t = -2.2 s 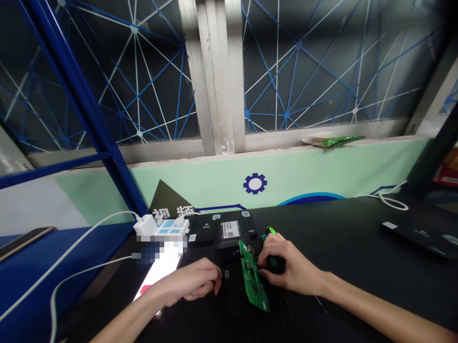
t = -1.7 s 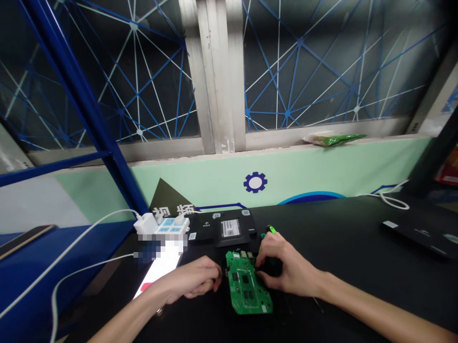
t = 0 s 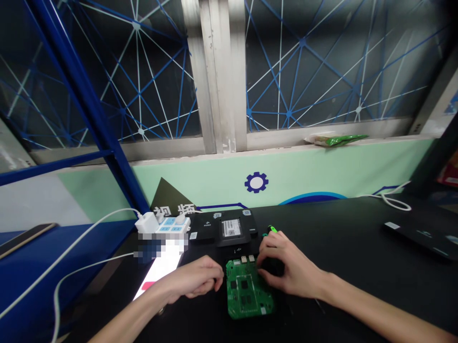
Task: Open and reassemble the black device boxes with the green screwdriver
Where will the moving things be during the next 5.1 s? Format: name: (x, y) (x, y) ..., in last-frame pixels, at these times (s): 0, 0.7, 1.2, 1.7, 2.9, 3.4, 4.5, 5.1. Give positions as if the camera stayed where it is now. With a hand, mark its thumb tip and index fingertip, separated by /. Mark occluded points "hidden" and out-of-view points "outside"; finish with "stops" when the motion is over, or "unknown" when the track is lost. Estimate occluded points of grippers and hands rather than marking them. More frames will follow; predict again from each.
black box cover with white label: (233, 230) (231, 230) (231, 229) (245, 241) (247, 283) stops
left hand: (224, 275)/(217, 291) (221, 276)/(216, 290) (224, 278)/(219, 299) (222, 281)/(218, 301) (221, 282)/(219, 299) (224, 278)/(218, 298) (238, 294)/(214, 295) (238, 294)/(213, 295)
right hand: (264, 271)/(261, 269) (233, 250)/(226, 216) (232, 252)/(224, 220) (249, 267)/(237, 230) (256, 329)/(237, 267) (256, 328)/(235, 266) (251, 316)/(234, 275) (264, 262)/(253, 254)

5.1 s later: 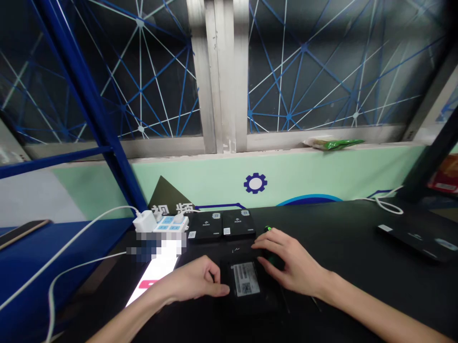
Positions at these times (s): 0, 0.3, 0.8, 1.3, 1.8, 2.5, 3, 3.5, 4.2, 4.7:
bright green and black screwdriver: (270, 230) (270, 230) (270, 230) (282, 247) (289, 224) (274, 233) (272, 235) (271, 238) (275, 230) (274, 235)
left hand: (238, 293)/(212, 293) (237, 293)/(213, 293) (236, 292)/(212, 291) (235, 292)/(212, 292) (235, 292)/(212, 293) (236, 291)/(212, 294) (236, 292)/(213, 293) (236, 292)/(212, 294) (235, 279)/(214, 302) (232, 272)/(211, 300)
right hand: (263, 262)/(252, 254) (261, 307)/(250, 272) (260, 306)/(251, 273) (279, 245)/(277, 233) (286, 215)/(288, 199) (276, 227)/(279, 226) (274, 235)/(275, 230) (275, 237)/(276, 233) (279, 228)/(280, 225) (277, 227)/(276, 227)

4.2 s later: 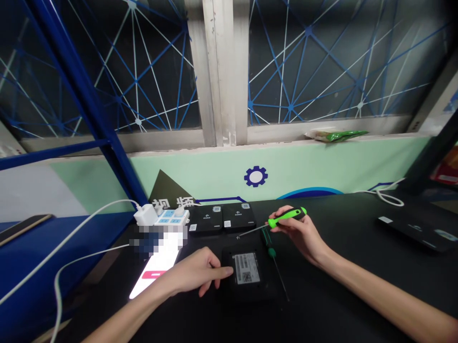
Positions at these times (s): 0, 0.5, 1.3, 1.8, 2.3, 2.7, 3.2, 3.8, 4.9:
bright green and black screwdriver: (275, 222) (274, 227) (270, 230) stops
left hand: (235, 269)/(215, 291) (232, 263)/(212, 289) (234, 261)/(212, 291) (235, 259)/(213, 291) (235, 260)/(213, 291) (235, 261)/(213, 291) (235, 261)/(213, 291) (232, 253)/(212, 292) (228, 253)/(213, 280)
right hand: (279, 220)/(279, 217) (277, 219)/(276, 219) (272, 220)/(271, 223) (271, 221)/(270, 224) (271, 218)/(269, 221) (269, 219)/(266, 225) (272, 215)/(270, 225) (272, 218)/(270, 220) (274, 223)/(271, 223)

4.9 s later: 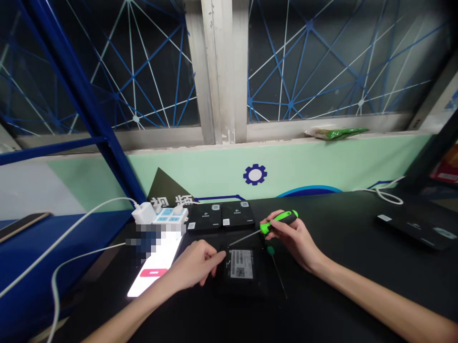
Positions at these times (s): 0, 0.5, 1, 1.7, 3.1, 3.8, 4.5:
bright green and black screwdriver: (267, 228) (269, 229) (272, 229) (274, 231) (280, 221) (291, 218) (289, 219)
left hand: (227, 252)/(211, 278) (228, 253)/(213, 277) (229, 250)/(214, 274) (219, 254)/(232, 250) (228, 265)/(239, 260) stops
right hand: (272, 222)/(270, 222) (273, 225)/(271, 225) (275, 224)/(275, 224) (277, 226)/(276, 226) (283, 216)/(283, 215) (292, 208)/(293, 210) (289, 210)/(291, 211)

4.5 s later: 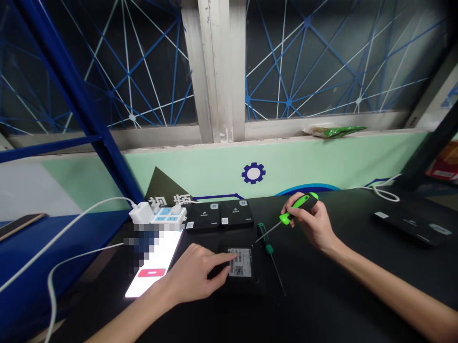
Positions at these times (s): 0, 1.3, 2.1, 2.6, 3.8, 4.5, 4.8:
black box cover with white label: (240, 266) (241, 266) (241, 265) (235, 252) (236, 252) (236, 266) (235, 263)
bright green and black screwdriver: (287, 217) (271, 220) (276, 218) (278, 219) (269, 222) (267, 218) (256, 213)
left hand: (226, 266)/(238, 258) (225, 266)/(238, 259) (228, 266)/(228, 238) (233, 266)/(222, 231) (229, 253)/(217, 238) (227, 249)/(230, 245) (237, 280)/(236, 237)
right hand: (287, 208)/(288, 210) (275, 214)/(276, 215) (278, 206)/(280, 210) (278, 204)/(280, 212) (272, 215)/(274, 218) (265, 209)/(269, 212) (245, 210)/(252, 211)

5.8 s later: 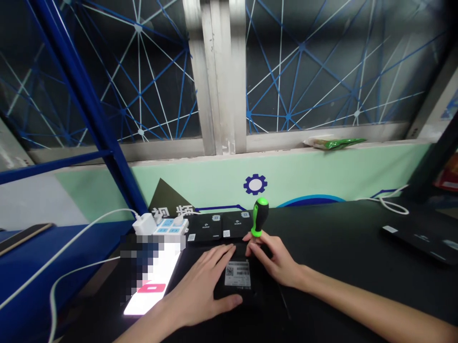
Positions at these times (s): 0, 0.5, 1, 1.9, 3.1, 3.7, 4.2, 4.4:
bright green and black screwdriver: (257, 229) (255, 229) (251, 228) (248, 228) (253, 230) (249, 224) stops

